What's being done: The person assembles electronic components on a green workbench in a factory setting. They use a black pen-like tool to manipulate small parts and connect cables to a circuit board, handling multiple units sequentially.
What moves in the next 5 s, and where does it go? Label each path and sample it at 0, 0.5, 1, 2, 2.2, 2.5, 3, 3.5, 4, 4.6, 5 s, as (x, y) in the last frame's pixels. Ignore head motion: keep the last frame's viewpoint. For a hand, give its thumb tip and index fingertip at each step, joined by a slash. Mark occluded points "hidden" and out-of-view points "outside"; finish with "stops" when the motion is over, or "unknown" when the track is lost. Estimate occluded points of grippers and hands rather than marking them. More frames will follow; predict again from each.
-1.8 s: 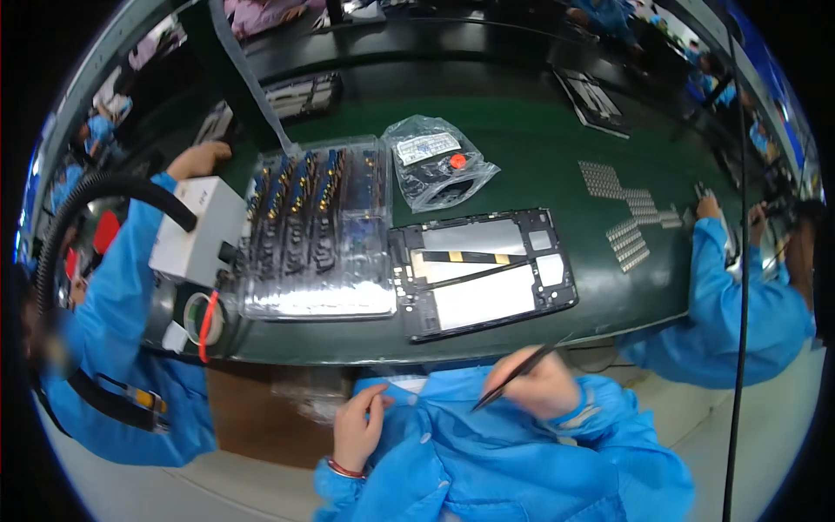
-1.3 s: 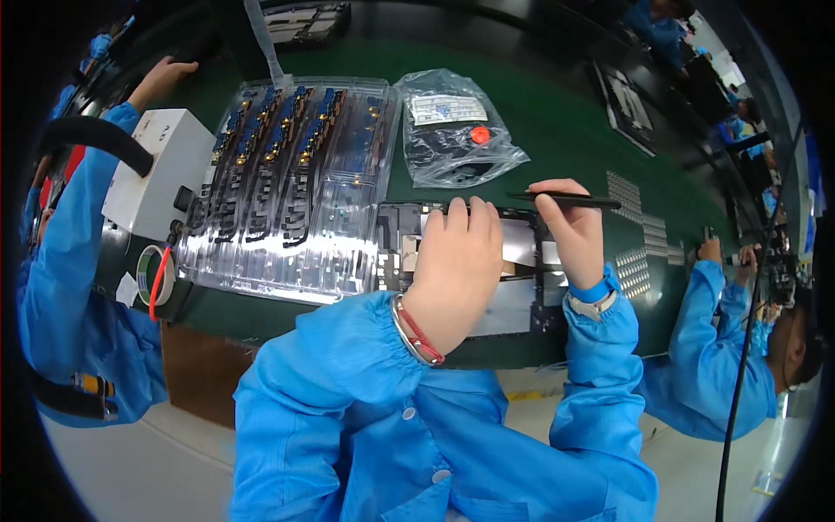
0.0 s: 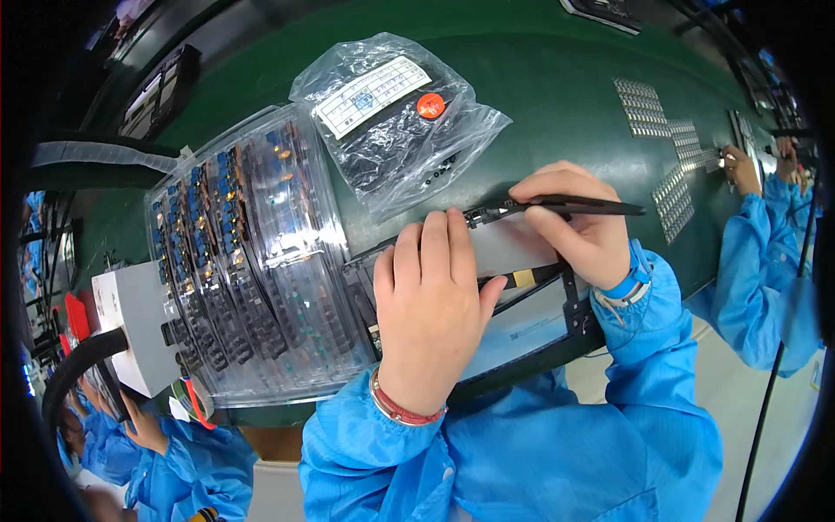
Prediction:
black tweezers: (574, 205) (670, 244) (616, 305) (629, 365) (593, 378) (500, 392) (485, 399) (495, 402) (493, 422) (479, 470) (475, 467)
open tablet assembly: (502, 281) (502, 281) (485, 270) (491, 275) stops
thin black flex cable: hidden hidden hidden (237, 260) (237, 293) (446, 393) (461, 363) (471, 411) (456, 399) (464, 447) (421, 452)
left hand: (489, 283)/(454, 214) (448, 363)/(443, 330) (423, 379)/(431, 369) (221, 236)/(215, 221) (196, 290)/(177, 276) (414, 443)/(422, 443) (452, 426)/(456, 408) (452, 421)/(463, 416) (450, 437)/(455, 439) (430, 465)/(441, 479) (364, 460)/(374, 474)
right hand: (530, 215)/(519, 197) (635, 239)/(630, 214) (592, 311)/(615, 250) (601, 338)/(586, 327) (558, 357)/(537, 351) (450, 403)/(421, 393) (443, 407)/(436, 390) (476, 398)/(461, 384) (470, 420)/(460, 406) (458, 451)/(451, 458) (443, 456)/(436, 453)

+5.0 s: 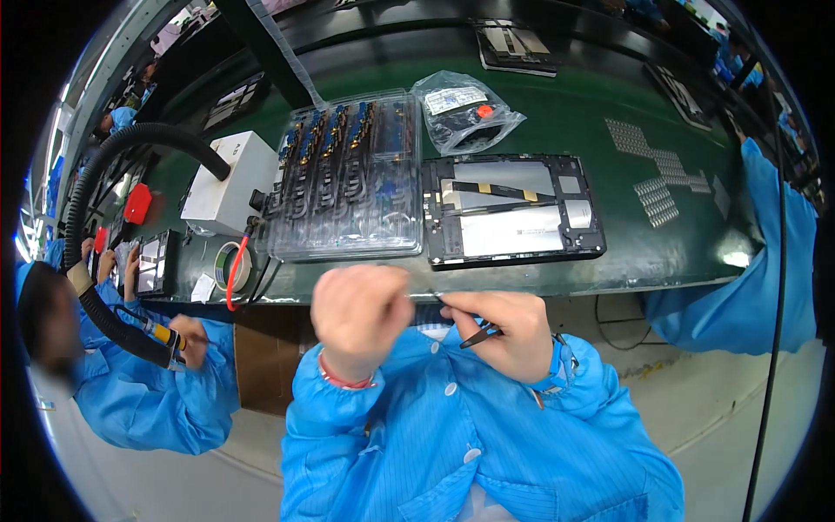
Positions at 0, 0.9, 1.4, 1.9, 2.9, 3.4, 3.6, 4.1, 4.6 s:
black tweezers: (480, 335) (465, 333) (479, 322) (470, 358) (485, 340) (490, 340) (498, 337) (545, 332) (562, 168)
thin black flex cable: (436, 296) (414, 297) (421, 283) (426, 286) (429, 281) (426, 285) (434, 286) (478, 277) (544, 154)
left hand: (384, 288)/(393, 278) (379, 313)/(351, 273) (407, 304)/(407, 279) (400, 306)/(400, 286) (418, 292)/(418, 278) (371, 254)/(375, 246) (357, 209)/(360, 205) (371, 258)/(374, 237) (442, 211)/(453, 165)
right hand: (452, 317)/(449, 296) (431, 333)/(427, 319) (431, 319)/(427, 287) (417, 320)/(417, 297) (432, 304)/(438, 278) (446, 303)/(445, 283) (450, 302)/(453, 281) (502, 291)/(504, 267) (566, 161)/(557, 144)

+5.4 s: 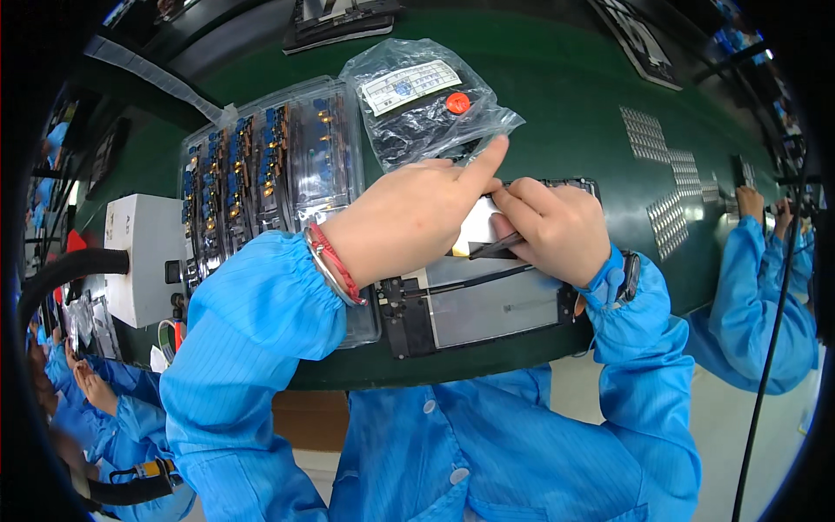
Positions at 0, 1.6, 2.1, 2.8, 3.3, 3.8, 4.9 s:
black tweezers: (500, 244) (602, 216) (586, 218) (635, 213) (513, 207) (514, 225) hidden
open tablet assembly: (485, 270) (485, 270) (485, 270) (485, 270) (485, 263) (492, 287) (617, 410)
thin black flex cable: (493, 192) (534, 190) (535, 184) (533, 192) stops
left hand: (451, 210)/(497, 142) (456, 241)/(497, 209) (470, 234)/(492, 220) (494, 251)/(497, 231) (478, 396)/(497, 356) (460, 359)/(480, 357) (526, 401)/(599, 396)
right hand: (510, 219)/(508, 200) (588, 209)/(586, 180) (582, 204)/(586, 184) (609, 191)/(630, 147) (529, 204)/(496, 180) (537, 223)/(508, 202) (666, 358)/(747, 356)

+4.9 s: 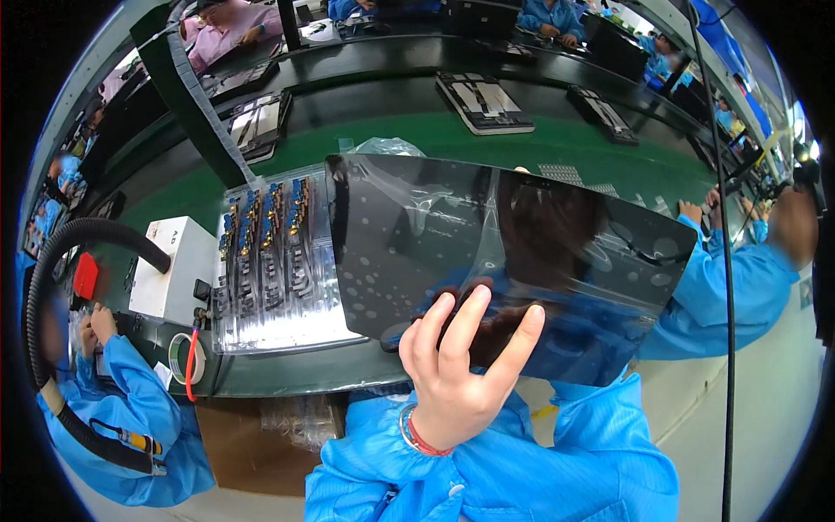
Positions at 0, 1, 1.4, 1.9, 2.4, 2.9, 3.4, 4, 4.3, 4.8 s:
black tweezers: hidden (457, 269) (543, 257) (611, 264) (564, 208) (506, 152) (445, 105) hidden hidden hidden
open tablet assembly: (502, 261) (441, 291) (449, 289) (490, 263) (326, 107) (310, 127) (273, 130) stops
open tablet assembly: (484, 102) (484, 102) (484, 102) (484, 102) (484, 102) (484, 102) (484, 102) (403, 100) (402, 84) (456, 49)
thin black flex cable: (476, 237) (476, 237) (476, 237) (518, 214) hidden hidden hidden hidden hidden hidden
left hand: (484, 358)/(527, 316) (466, 370)/(489, 360) (397, 376)/(372, 346) (414, 369)/(411, 339) (424, 380)/(439, 358) (431, 385)/(445, 361) (393, 402)/(399, 396) (360, 361)/(368, 355) (359, 360)/(367, 354) (384, 338)/(394, 331)
right hand: (528, 236)/(530, 181) (472, 264)/(448, 234) (537, 261)/(543, 239) (586, 262)/(574, 248) (381, 96)/(387, 102) (367, 113)/(374, 122) (432, 118)/(435, 120) (455, 135)/(444, 112) (451, 102)/(444, 82) (498, 65)/(502, 36)

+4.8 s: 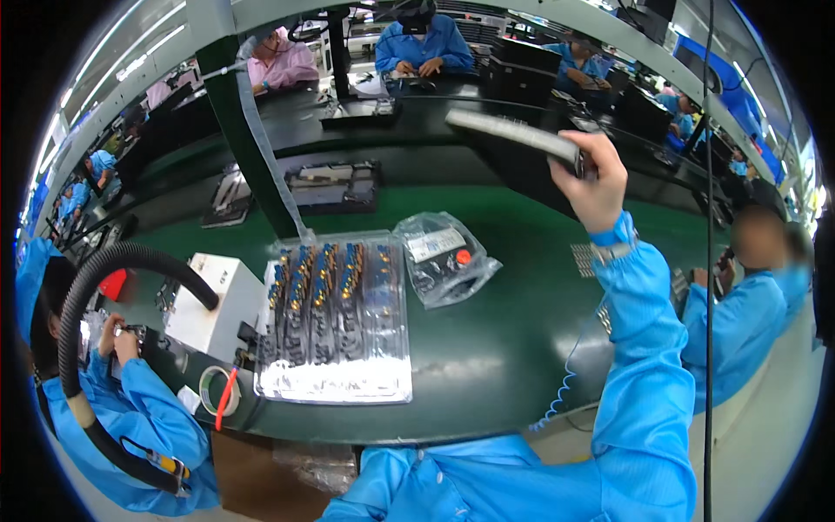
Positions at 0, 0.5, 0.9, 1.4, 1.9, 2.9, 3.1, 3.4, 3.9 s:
black tweezers: hidden hidden (494, 437) (570, 360) (486, 275) (497, 282) (528, 300) (544, 404) (236, 445)
open tablet assembly: (515, 146) (511, 369) (491, 370) (480, 365) stops
left hand: (414, 397)/(424, 391) (430, 409)/(437, 407) (424, 479)/(433, 464) (443, 428)/(451, 409) (483, 324)/(457, 304) (479, 327)/(455, 307) (476, 325)/(458, 304) (465, 336)/(468, 318) (210, 479)/(202, 454)
right hand: (549, 163)/(556, 137) (472, 415)/(450, 400) (487, 419)/(491, 398) (569, 353)/(569, 337) (477, 283)/(471, 276) (487, 289)/(482, 277) (510, 305)/(505, 291) (550, 401)/(536, 386) (223, 447)/(218, 449)

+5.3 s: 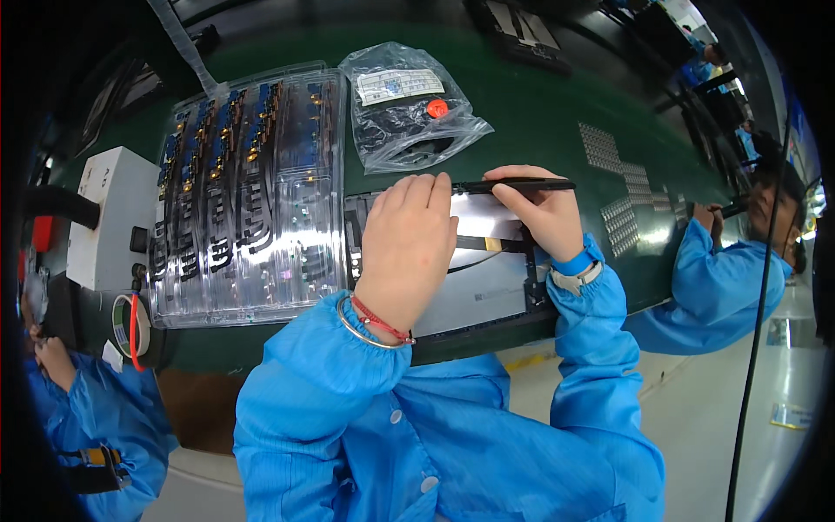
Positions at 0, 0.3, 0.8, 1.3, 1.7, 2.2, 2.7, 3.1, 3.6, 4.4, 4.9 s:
black tweezers: (522, 185) (523, 187) (522, 191) (604, 254) (577, 283) (601, 314) (585, 324) (526, 306) (516, 340) (502, 350) (495, 365)
thin black flex cable: hidden hidden hidden hidden hidden hidden (242, 185) (459, 335) (469, 275) (448, 320) (432, 323)
left hand: (449, 218)/(449, 174) (445, 219)/(460, 180) (442, 218)/(443, 173) (389, 371)/(384, 334) (370, 346)/(377, 319) (257, 140)/(249, 126) (206, 151)/(195, 135) (431, 393)/(451, 393) (443, 323)/(456, 302) (201, 420)/(196, 414) (311, 364)/(299, 322)
right hand: (496, 190)/(489, 174) (498, 193)/(492, 175) (499, 195)/(493, 180) (591, 253)/(588, 238) (574, 274)/(574, 262) (583, 289)/(569, 283) (551, 304)/(531, 296) (467, 322)/(430, 316) (460, 322)/(459, 301) (452, 346)/(442, 330) (436, 369)/(423, 356)

